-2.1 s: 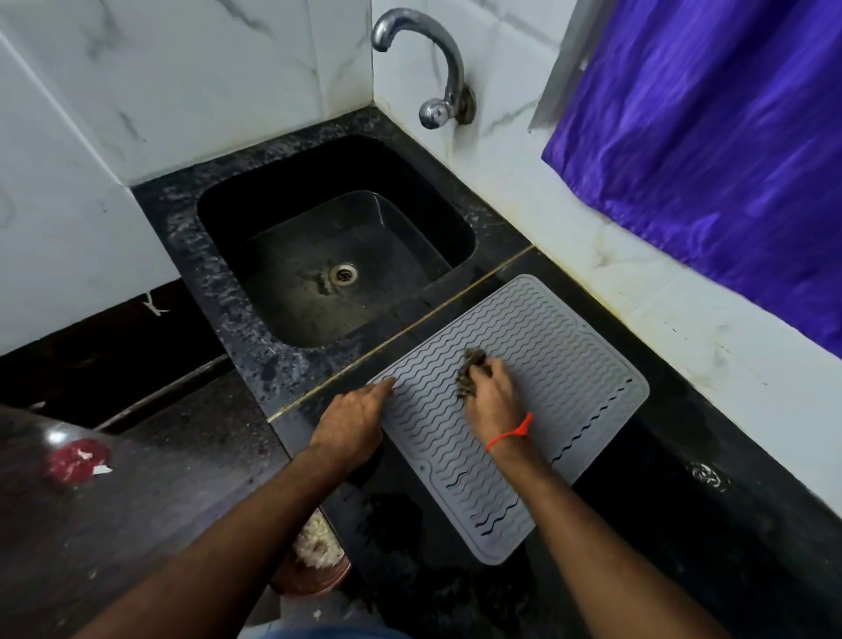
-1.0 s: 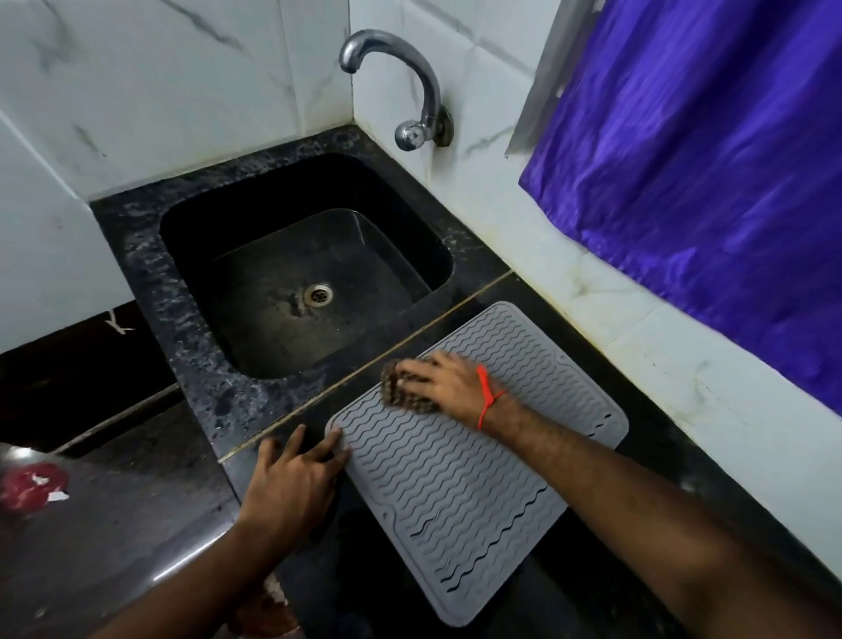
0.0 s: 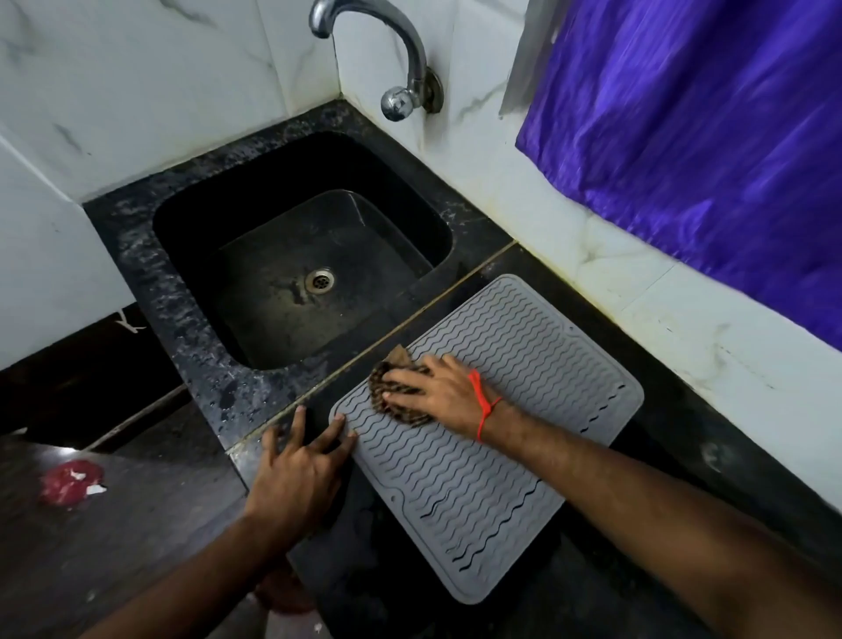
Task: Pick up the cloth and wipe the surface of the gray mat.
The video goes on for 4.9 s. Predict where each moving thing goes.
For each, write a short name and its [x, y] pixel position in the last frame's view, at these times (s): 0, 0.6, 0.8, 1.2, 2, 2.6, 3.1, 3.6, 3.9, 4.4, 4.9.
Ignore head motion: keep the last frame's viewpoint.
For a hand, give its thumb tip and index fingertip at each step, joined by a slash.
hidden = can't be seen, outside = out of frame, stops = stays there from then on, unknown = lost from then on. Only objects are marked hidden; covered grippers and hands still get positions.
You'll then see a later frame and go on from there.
brown checkered cloth: [399, 389] [454, 340] [375, 409] [521, 325] [482, 376] [416, 444] [571, 342] [425, 482] [465, 448] [405, 540] [498, 466]
left hand: [327, 494]/[339, 445] [349, 460]/[359, 413] [343, 469]/[358, 426] [342, 466]/[357, 420] [342, 468]/[357, 419] [339, 468]/[355, 419] [342, 468]/[357, 419] [338, 471]/[355, 421] [338, 472]/[356, 422] stops
right hand: [424, 412]/[390, 392] [456, 366]/[422, 336] [390, 459]/[353, 431] [549, 346]/[511, 317] [504, 402]/[470, 370] [443, 484]/[403, 455] [582, 369]/[570, 332] [418, 550]/[412, 490] [492, 468]/[467, 424] [431, 568]/[398, 519] [502, 498]/[495, 453]

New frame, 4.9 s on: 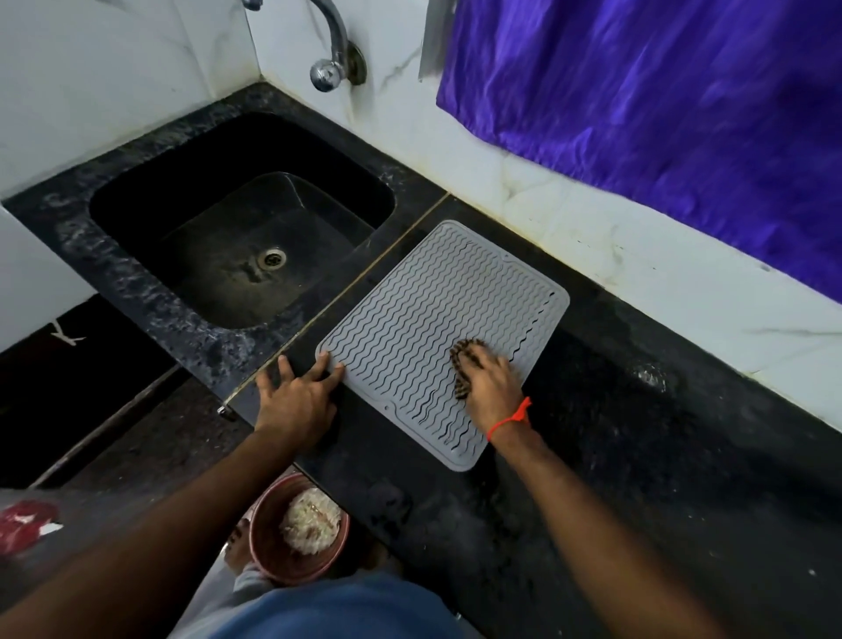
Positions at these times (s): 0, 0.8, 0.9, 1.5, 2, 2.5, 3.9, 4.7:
brown checkered cloth: [466, 366] [500, 307] [507, 285] [484, 289] [443, 367] [546, 282] [457, 444] [389, 435]
left hand: [336, 399]/[341, 356] [338, 398]/[343, 353] [336, 398]/[342, 353] [337, 398]/[342, 351] [336, 399]/[340, 352] [336, 396]/[340, 351] [340, 399]/[343, 356] [311, 412]/[337, 406]
right hand: [474, 389]/[462, 358] [507, 319]/[500, 293] [510, 300]/[511, 270] [493, 300]/[484, 273] [471, 387]/[444, 368] [563, 296]/[552, 268] [459, 467]/[430, 441] [366, 459]/[370, 406]

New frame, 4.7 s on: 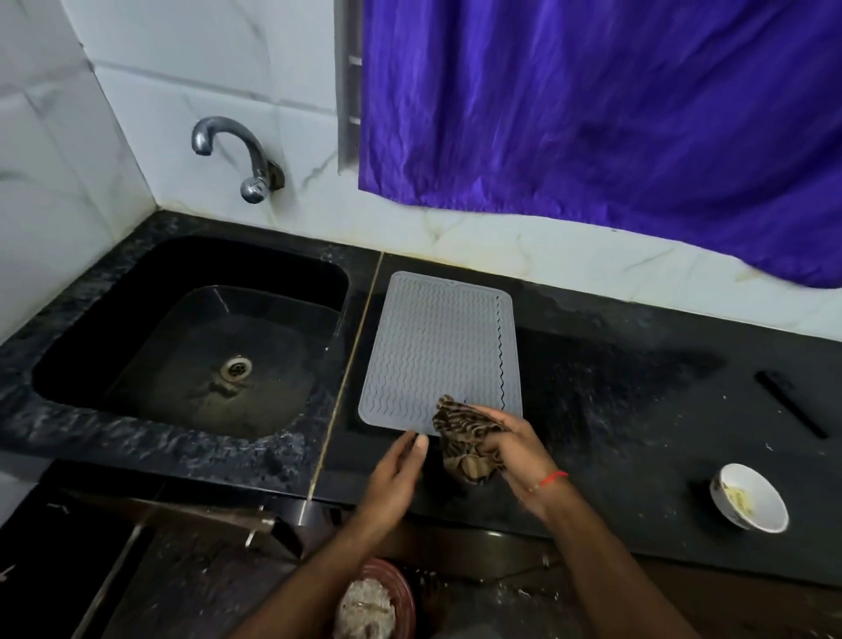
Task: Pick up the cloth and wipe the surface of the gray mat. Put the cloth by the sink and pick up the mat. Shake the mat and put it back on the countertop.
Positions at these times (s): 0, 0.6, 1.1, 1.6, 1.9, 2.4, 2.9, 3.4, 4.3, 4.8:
brown checkered cloth: [467, 439] [450, 430] [445, 414] [377, 338] [361, 303] [373, 260] stops
gray ribbed drying mat: [443, 352] [443, 352] [443, 352] [443, 352] [443, 352] [443, 352] [443, 352] [443, 354] [483, 238] [485, 174]
left hand: [426, 439]/[426, 433] [426, 396]/[437, 385] [409, 388]/[426, 403] [359, 335]/[368, 321] [339, 279]/[348, 284] [342, 250]/[336, 244] [356, 309]/[361, 308] [366, 385]/[351, 397] [442, 170]/[447, 179] [444, 87]/[448, 101]
right hand: [480, 452]/[458, 415] [474, 438]/[467, 424] [486, 406]/[472, 388] [402, 300]/[395, 296] [360, 275]/[371, 272] [408, 264]/[420, 257] [499, 372]/[514, 380] [507, 405]/[520, 414] [574, 224]/[574, 222] [581, 143]/[579, 141]

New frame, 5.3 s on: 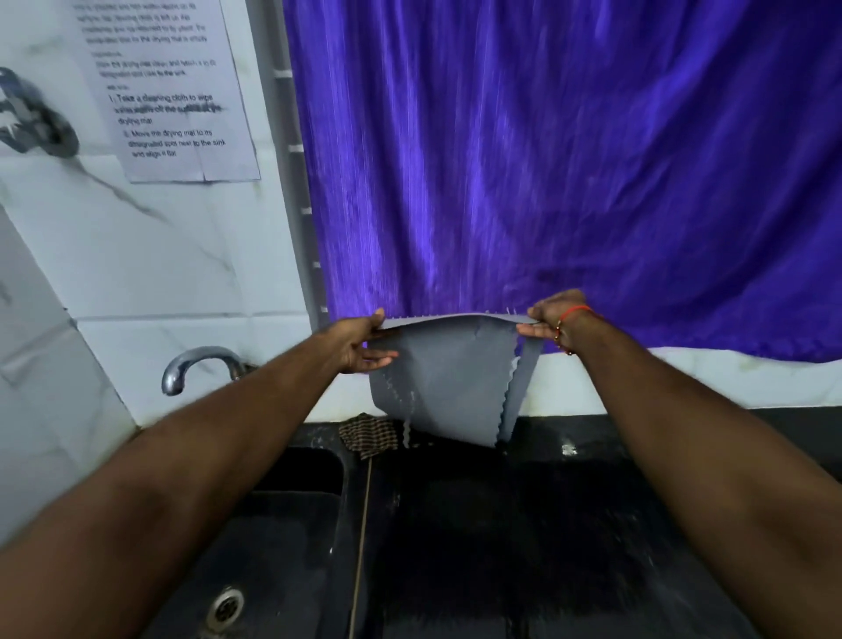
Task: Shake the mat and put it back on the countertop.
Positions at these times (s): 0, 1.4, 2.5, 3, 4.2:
gray ribbed drying mat: [451, 378] [446, 597] [453, 607] [452, 601] [447, 582]
left hand: [388, 315]/[393, 325] outside [384, 462]/[386, 454] [395, 464]/[385, 466] [378, 458]/[376, 443]
right hand: [529, 318]/[533, 308] outside [497, 475]/[496, 466] [491, 462]/[485, 466] [487, 448]/[487, 448]

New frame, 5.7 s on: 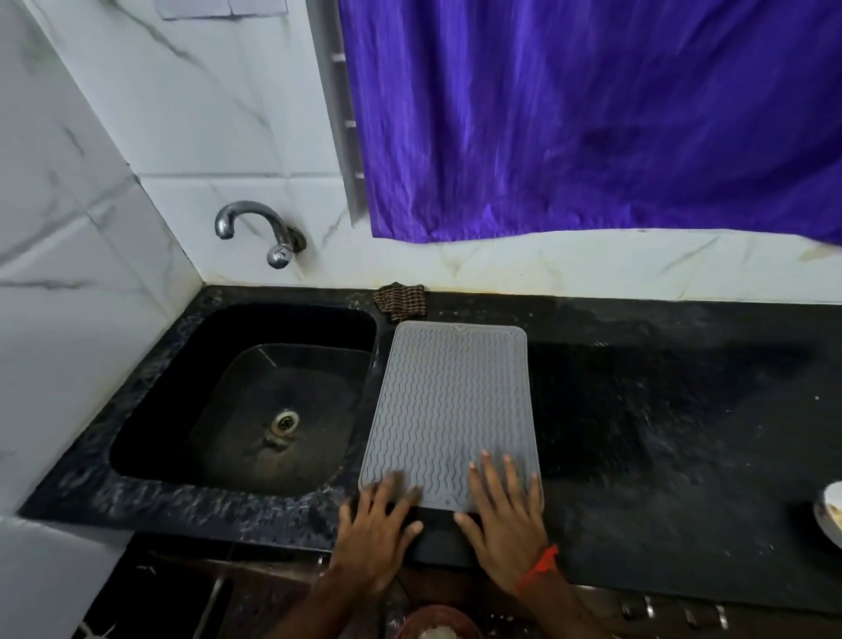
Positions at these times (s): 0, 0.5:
left hand: [416, 517]/[409, 493] [352, 490]/[366, 489]
right hand: [462, 516]/[479, 477] [461, 506]/[467, 491]

